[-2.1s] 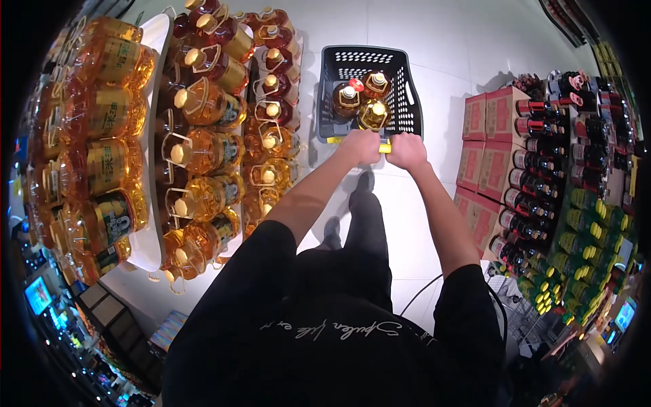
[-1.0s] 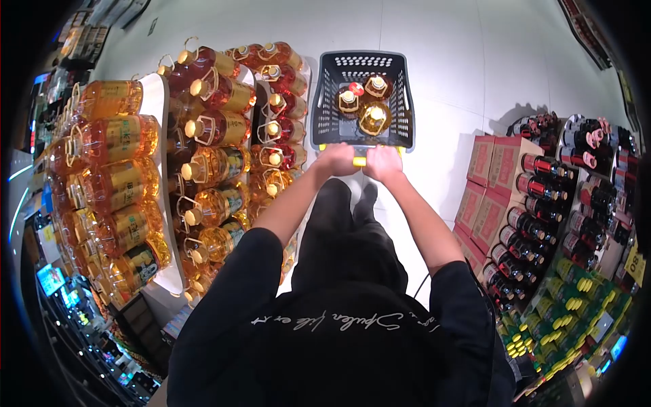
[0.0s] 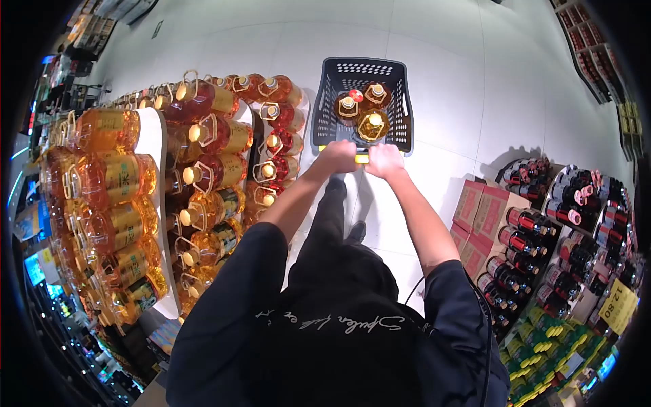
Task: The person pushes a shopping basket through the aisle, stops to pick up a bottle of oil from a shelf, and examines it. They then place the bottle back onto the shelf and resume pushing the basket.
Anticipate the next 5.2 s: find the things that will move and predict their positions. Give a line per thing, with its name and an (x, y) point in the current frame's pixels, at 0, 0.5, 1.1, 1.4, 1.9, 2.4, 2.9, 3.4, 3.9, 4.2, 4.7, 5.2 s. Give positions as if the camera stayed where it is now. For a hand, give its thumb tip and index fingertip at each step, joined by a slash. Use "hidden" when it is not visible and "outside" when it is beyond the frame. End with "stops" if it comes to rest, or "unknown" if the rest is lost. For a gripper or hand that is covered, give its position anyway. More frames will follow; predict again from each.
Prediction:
black shopping basket with yellow handle: (362, 107) (346, 62) (347, 46) (352, 35) (337, 10) outside (282, 5) (273, 5) outside outside outside (201, 5)
left hand: (356, 162)/(348, 157) (364, 118)/(361, 118) (373, 103)/(368, 104) (375, 94)/(367, 93) (362, 50)/(356, 51) (338, 8)/(322, 9) (310, 15)/(318, 21) (300, 8)/(310, 16) (278, 3)/(288, 9) (260, 3)/(266, 6) (239, 14)/(246, 19) (216, 12)/(223, 16)
right hand: (373, 162)/(377, 160) (384, 117)/(388, 116) (389, 99)/(391, 96) (388, 85)/(389, 82) (372, 44)/(373, 42) (347, 5)/(339, 0) outside/(340, 6) outside outside outside outside outside

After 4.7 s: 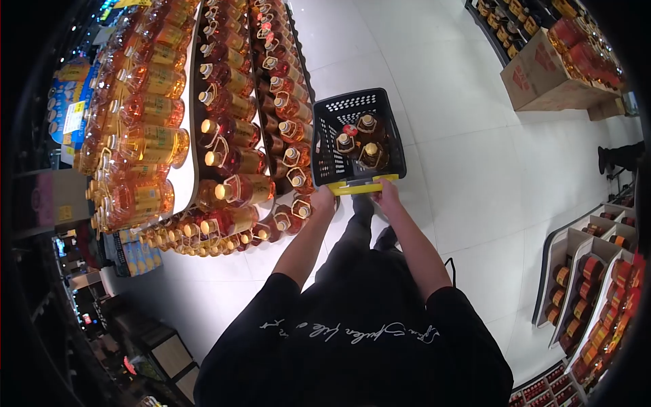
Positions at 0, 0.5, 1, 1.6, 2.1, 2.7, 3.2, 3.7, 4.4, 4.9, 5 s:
black shopping basket with yellow handle: (357, 139) (332, 107) (323, 81) (321, 50) (341, 35) (324, 1) outside outside outside outside outside
left hand: (323, 186)/(326, 191) (321, 148)/(323, 155) (315, 108)/(321, 122) (327, 88)/(311, 85) (324, 84)/(313, 79) (317, 30)/(307, 29) (313, 5)/(305, 6) outside outside outside outside
right hand: (378, 179)/(375, 182) (370, 136)/(368, 144) (365, 108)/(375, 112) (341, 84)/(350, 75) (345, 71)/(345, 65) (337, 24)/(340, 20) (338, 2)/(356, 5) outside outside outside outside

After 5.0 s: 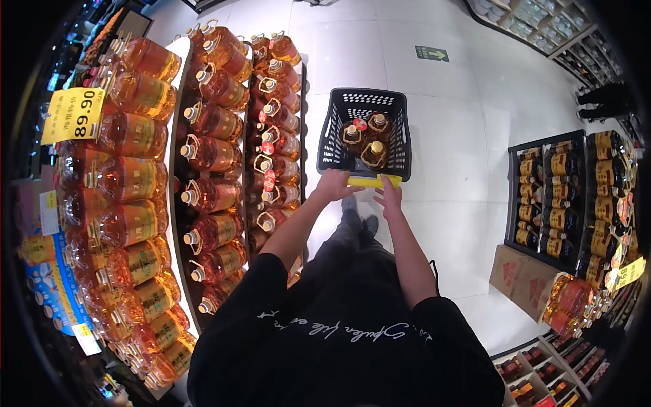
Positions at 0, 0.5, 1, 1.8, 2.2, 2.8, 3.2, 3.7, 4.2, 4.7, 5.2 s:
black shopping basket with yellow handle: (365, 135) (346, 131) (350, 137) (363, 160) (373, 190) (389, 205) (388, 193) (385, 191) (373, 226) (363, 268) (356, 305)
left hand: (363, 190)/(343, 184) (357, 192)/(341, 185) (360, 193)/(344, 185) (397, 211)/(382, 215) (425, 212)/(412, 219) (448, 191)/(440, 202) (445, 163)/(444, 181) (428, 159)/(429, 168) (406, 179)/(407, 186) (381, 214)/(382, 220) (367, 262)/(371, 266)
right hand: (381, 177)/(385, 180) (378, 176)/(377, 175) (367, 177)/(376, 189) (390, 198)/(401, 199) (415, 196)/(422, 191) (432, 178)/(434, 172) (428, 163)/(427, 157) (406, 157)/(404, 153) (377, 185)/(375, 179) (356, 226)/(354, 221) (344, 272)/(342, 266)

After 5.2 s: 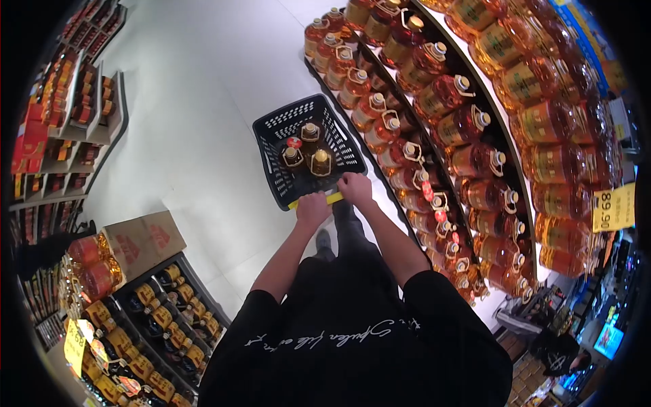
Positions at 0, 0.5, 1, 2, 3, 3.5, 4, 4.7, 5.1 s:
black shopping basket with yellow handle: (307, 152) (290, 114) (278, 95) (264, 48) (276, 11) (282, 2) outside outside outside
left hand: (327, 204)/(321, 202) (303, 152)/(298, 153) (282, 115)/(277, 116) (243, 45)/(240, 46) outside/(244, 0) outside outside outside outside
right hand: (341, 180)/(345, 182) (306, 134)/(320, 139) (298, 109)/(301, 106) (260, 41)/(264, 41) outside outside outside outside (295, 20)/(293, 23)

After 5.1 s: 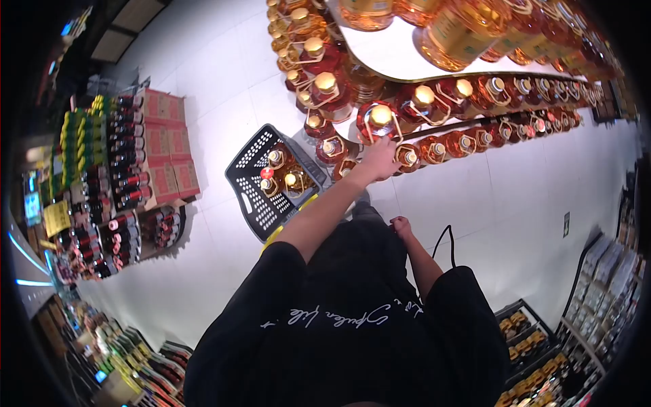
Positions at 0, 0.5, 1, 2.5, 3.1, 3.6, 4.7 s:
large oil bottle with gold label and cap: (377, 123) (374, 127) (338, 186) (292, 243) (283, 244) (287, 245) (277, 248)
left hand: (395, 163)/(393, 143) (395, 123)/(382, 126) (357, 196)/(352, 210) (220, 268)/(217, 271) (230, 273)/(221, 275) (234, 277)/(223, 277) (230, 269)/(218, 259)
right hand: (391, 220)/(389, 222) (392, 230)/(391, 231) (356, 184)/(354, 183) (301, 236)/(288, 238) (305, 231)/(292, 233) (305, 225)/(290, 228) (291, 253)/(290, 242)

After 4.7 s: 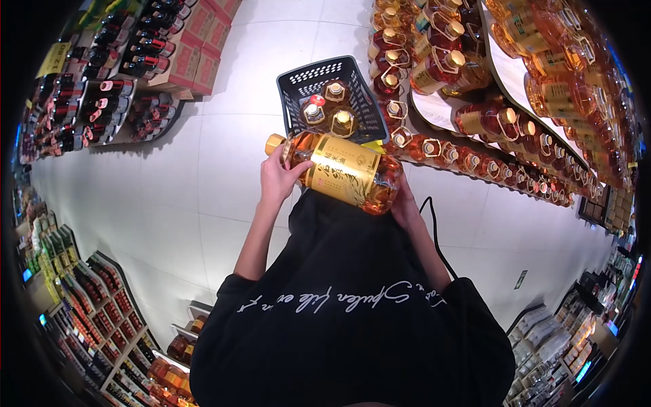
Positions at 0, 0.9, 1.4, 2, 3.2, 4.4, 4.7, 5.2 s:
large oil bottle with gold label and cap: (340, 171) (342, 171) (341, 172) (370, 187) (450, 132) (459, 104) stops
left hand: (311, 163)/(293, 146) (315, 171)/(293, 161) (314, 179)/(293, 169) (365, 177)/(350, 180) (504, 155)/(496, 150) (467, 122)/(472, 115) (375, 174)/(371, 153) (346, 165)/(339, 165)
right hand: (405, 174)/(388, 165) (407, 160)/(387, 155) (405, 157)/(383, 156) (421, 196)/(404, 183) (471, 153)/(460, 141) (452, 129)/(443, 132) (443, 169)/(435, 173) (393, 161)/(386, 134)

